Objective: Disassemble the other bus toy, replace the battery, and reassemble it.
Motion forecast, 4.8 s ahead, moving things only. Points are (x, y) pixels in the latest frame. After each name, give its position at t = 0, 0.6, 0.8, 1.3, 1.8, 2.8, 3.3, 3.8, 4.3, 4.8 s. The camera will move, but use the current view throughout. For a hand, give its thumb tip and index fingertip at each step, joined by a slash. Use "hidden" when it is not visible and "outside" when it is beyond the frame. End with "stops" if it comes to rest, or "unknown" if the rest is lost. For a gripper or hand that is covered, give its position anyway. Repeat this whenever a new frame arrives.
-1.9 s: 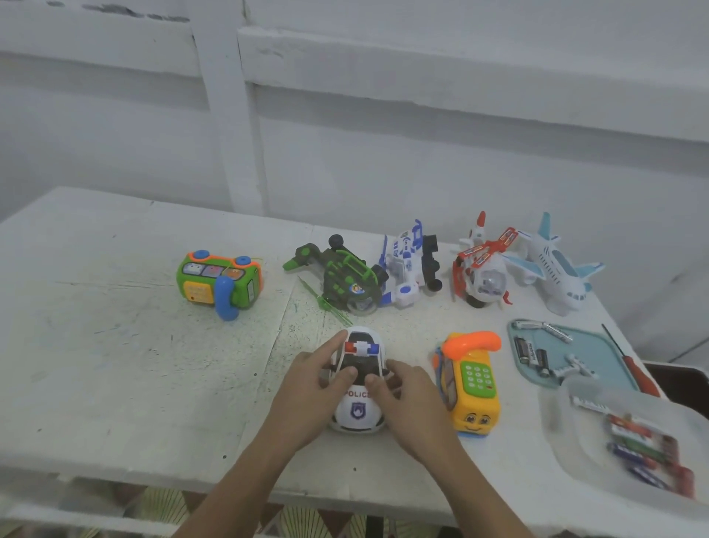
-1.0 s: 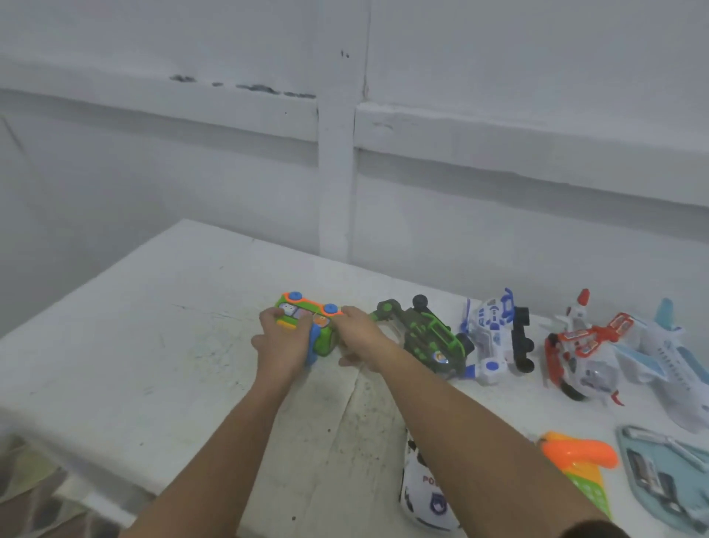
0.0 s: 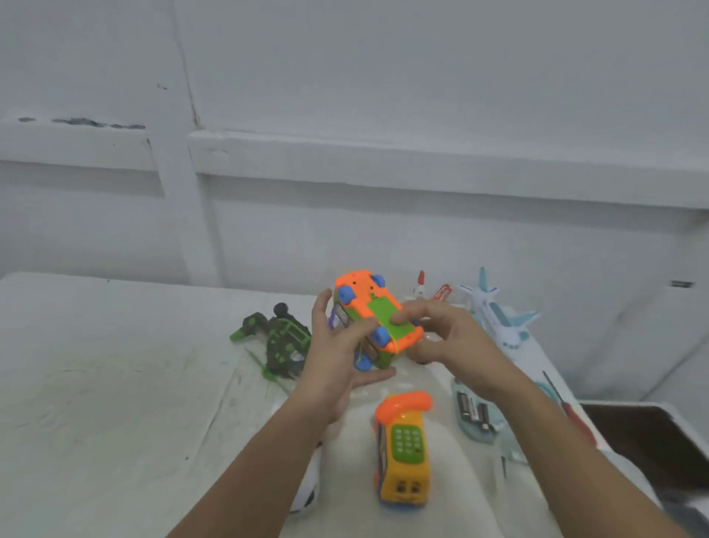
green and orange toy bus: (373, 317) (523, 371) (528, 383) (539, 398) (540, 403) (550, 401) (552, 399) (557, 397) (551, 396) (559, 400)
red-handled screwdriver: (574, 418) (574, 418) (579, 418) (585, 312) (603, 282) (568, 304) (567, 299) (571, 303) (565, 309) (568, 311)
green battery cover: (391, 317) (519, 383) (523, 395) (534, 406) (535, 406) (544, 404) (546, 403) (550, 403) (545, 401) (551, 404)
left hand: (378, 322)/(340, 285) (511, 383)/(488, 328) (504, 386)/(493, 337) (508, 386)/(489, 346) (508, 384)/(482, 352) (515, 381)/(486, 339) (516, 375)/(484, 339) (519, 373)/(493, 340) (513, 374)/(482, 339) (515, 374)/(495, 341)
right hand: (408, 358)/(396, 327) (585, 401)/(591, 406) (583, 420)/(597, 439) (603, 318)/(604, 326) (623, 282)/(641, 247) (583, 298)/(586, 247) (579, 293)/(586, 244) (579, 296)/(568, 257) (578, 306)/(568, 266) (581, 301)/(571, 263)

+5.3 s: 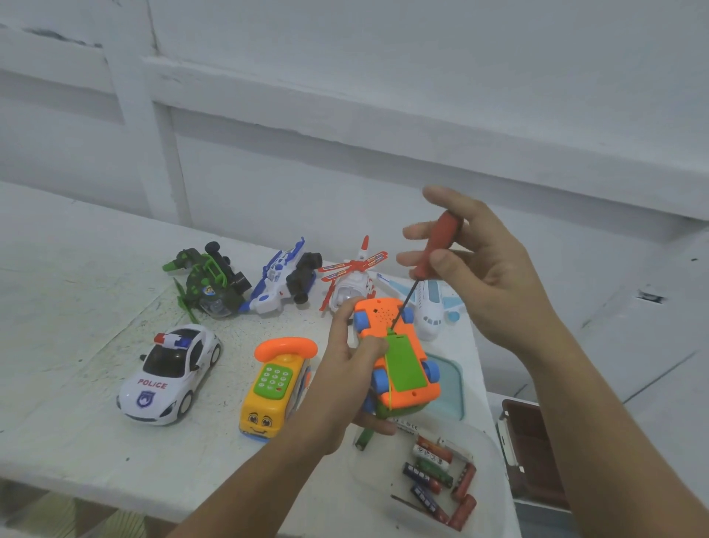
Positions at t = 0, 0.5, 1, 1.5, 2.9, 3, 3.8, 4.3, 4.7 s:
green and orange toy bus: (395, 354) (394, 352) (400, 352) (403, 349) (402, 345) stops
red-handled screwdriver: (432, 255) (458, 269) (437, 257) (427, 263) (446, 300) (441, 316) (495, 337) (482, 340) (497, 328)
green battery cover: (404, 363) (408, 361) (415, 359) (416, 349) (419, 345) (422, 345) (476, 343) (472, 353) (475, 362)
left hand: (381, 330)/(367, 293) (383, 331)/(373, 293) (389, 337)/(375, 286) (389, 330)/(380, 286) (392, 328)/(380, 290) (393, 326)/(380, 289) (390, 325)/(374, 289) (387, 324)/(367, 290) (388, 329)/(368, 295)
right hand: (434, 253)/(426, 196) (430, 287)/(468, 224) (417, 282)/(427, 211) (416, 292)/(414, 227) (422, 311)/(421, 313) (409, 328)/(417, 329) (477, 342)/(479, 344) (467, 349)/(476, 349) (485, 324)/(485, 335)

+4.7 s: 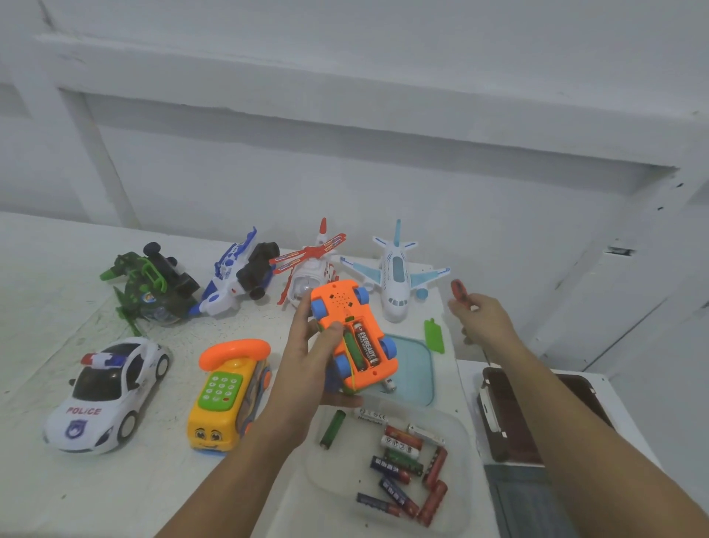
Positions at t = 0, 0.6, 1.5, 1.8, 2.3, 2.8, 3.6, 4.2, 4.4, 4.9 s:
green and orange toy bus: (353, 334) (360, 351) (368, 386) (377, 402) (370, 393) (360, 379) (374, 392) (339, 350) (332, 344) (339, 343)
red-handled screwdriver: (464, 302) (466, 295) (459, 333) (472, 331) (495, 373) (467, 416) (517, 391) (465, 349) (457, 382) (443, 384)
black and red Eveready battery: (367, 343) (374, 357) (383, 394) (391, 408) (406, 492) stops
green battery: (354, 348) (361, 367) (370, 413) (380, 431) (372, 420) (365, 404) (400, 412) (435, 493) stops
left hand: (338, 320)/(316, 285) (353, 347)/(340, 298) (359, 384)/(340, 320) (374, 402)/(355, 327) (368, 392)/(344, 319) (351, 375)/(330, 318) (378, 392)/(359, 321) (321, 342)/(308, 298) (314, 336)/(302, 297) (324, 334)/(311, 293)
right hand: (451, 299)/(453, 310) (433, 305)/(440, 299) (419, 344)/(416, 361) (436, 346)/(439, 362) (458, 405)/(465, 410) (407, 419)/(414, 429) (467, 395)/(473, 403) (468, 383)/(472, 382) (463, 419)/(471, 416) (441, 408)/(456, 410)

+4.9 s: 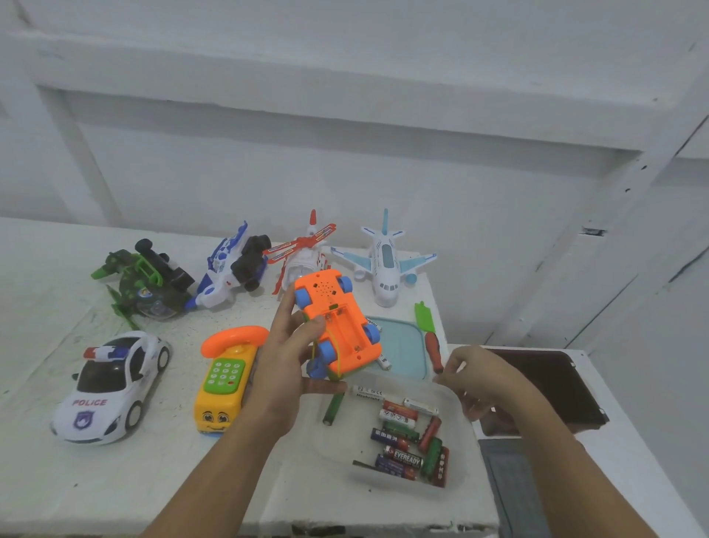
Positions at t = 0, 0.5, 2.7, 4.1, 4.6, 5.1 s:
green and orange toy bus: (337, 323) (372, 302) (459, 437) (373, 284) (331, 280) (316, 285)
left hand: (323, 314)/(308, 277) (358, 297)/(344, 255) (449, 436)/(429, 417) (358, 278)/(357, 238) (321, 276)/(312, 240) (306, 282)/(290, 249)
right hand: (434, 381)/(447, 382) (451, 359)/(457, 373) (449, 413)/(445, 414) (409, 329)/(405, 333) (411, 325)/(405, 324) (377, 318)/(367, 313)

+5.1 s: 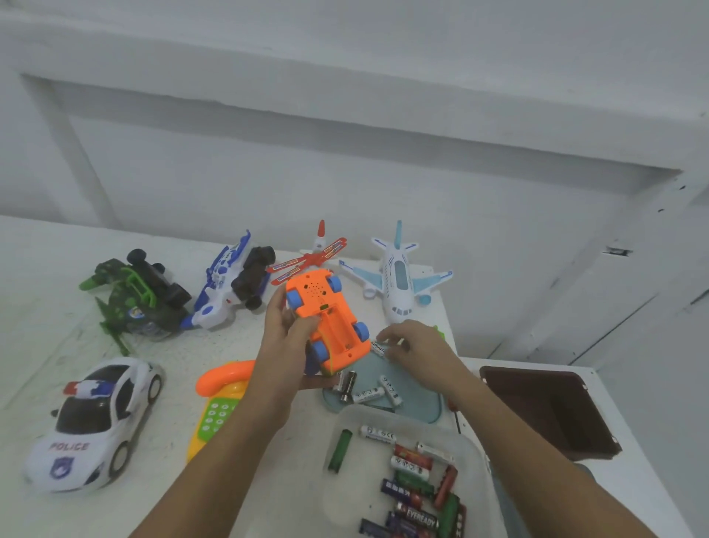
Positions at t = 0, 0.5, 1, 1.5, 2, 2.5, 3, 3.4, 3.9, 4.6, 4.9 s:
green and orange toy bus: (327, 319) (333, 323) (338, 312) (331, 304) (331, 301) (337, 311) (345, 318) (352, 323) (352, 321) (365, 318) (365, 317)
white battery: (378, 348) (378, 338) (348, 320) (342, 322) (338, 314) (343, 326) (350, 334) (356, 339) (358, 337) (370, 334) (370, 332)
white battery: (390, 390) (390, 390) (390, 390) (390, 390) (391, 392) (392, 393) (398, 360) (399, 305) (370, 332) (381, 329) (381, 327)
left hand: (315, 315)/(298, 277) (322, 317)/(305, 279) (335, 314)/(308, 268) (322, 307)/(298, 267) (320, 299)/(299, 262) (324, 305)/(302, 267) (330, 312)/(310, 272) (337, 317)/(315, 278) (338, 318)/(311, 279) (354, 311)/(327, 271) (350, 312)/(330, 273)
right hand: (389, 347)/(378, 341) (389, 341)/(374, 330) (350, 315)/(352, 321) (355, 326)/(345, 320) (359, 339)/(341, 330) (390, 379)/(375, 362) (404, 356)/(390, 358) (406, 292)/(396, 270) (364, 317)/(355, 310) (370, 316)/(378, 301) (451, 309)/(450, 312)

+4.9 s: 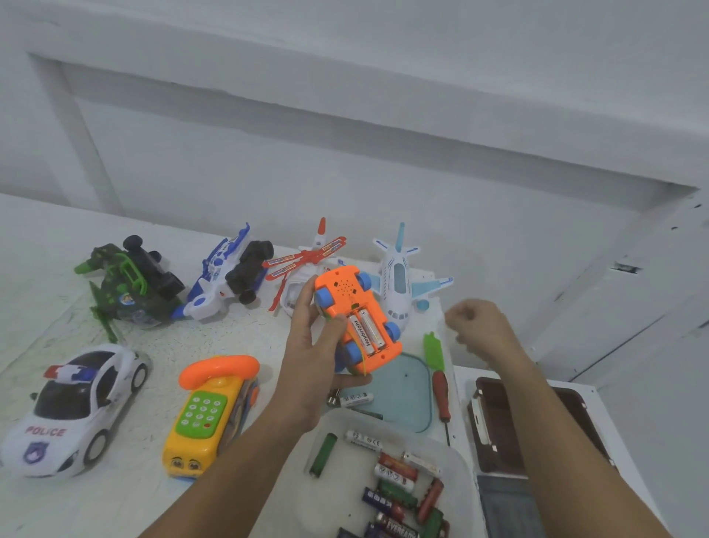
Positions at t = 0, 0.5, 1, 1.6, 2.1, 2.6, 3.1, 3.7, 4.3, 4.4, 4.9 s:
green and orange toy bus: (357, 318) (363, 327) (369, 333) (368, 332) (369, 327) (374, 333) (352, 327) (363, 336) stops
green battery cover: (433, 352) (436, 348) (399, 323) (385, 343) (382, 341) (385, 349) (364, 341) (373, 350) (377, 355) stops
white battery: (361, 334) (366, 342) (372, 349) (368, 345) hidden hidden hidden hidden hidden hidden hidden
white battery: (372, 329) (376, 337) (383, 347) hidden hidden hidden hidden hidden hidden hidden hidden
left hand: (342, 312)/(323, 271) (347, 316)/(334, 280) (354, 322)/(341, 283) (358, 317)/(336, 277) (353, 316)/(333, 275) (363, 322)/(339, 278) (347, 324)/(321, 275) (357, 339)/(338, 286) (363, 339)/(334, 281) stops
right hand: (449, 317)/(447, 319) (432, 349)/(436, 333) (393, 321)/(393, 293) (378, 339)/(374, 315) (374, 336)/(367, 297) (374, 322)/(375, 307) (421, 344)/(416, 343) (410, 353)/(417, 363) (367, 316)/(361, 315) (366, 315)/(360, 317) (373, 318)/(368, 321)

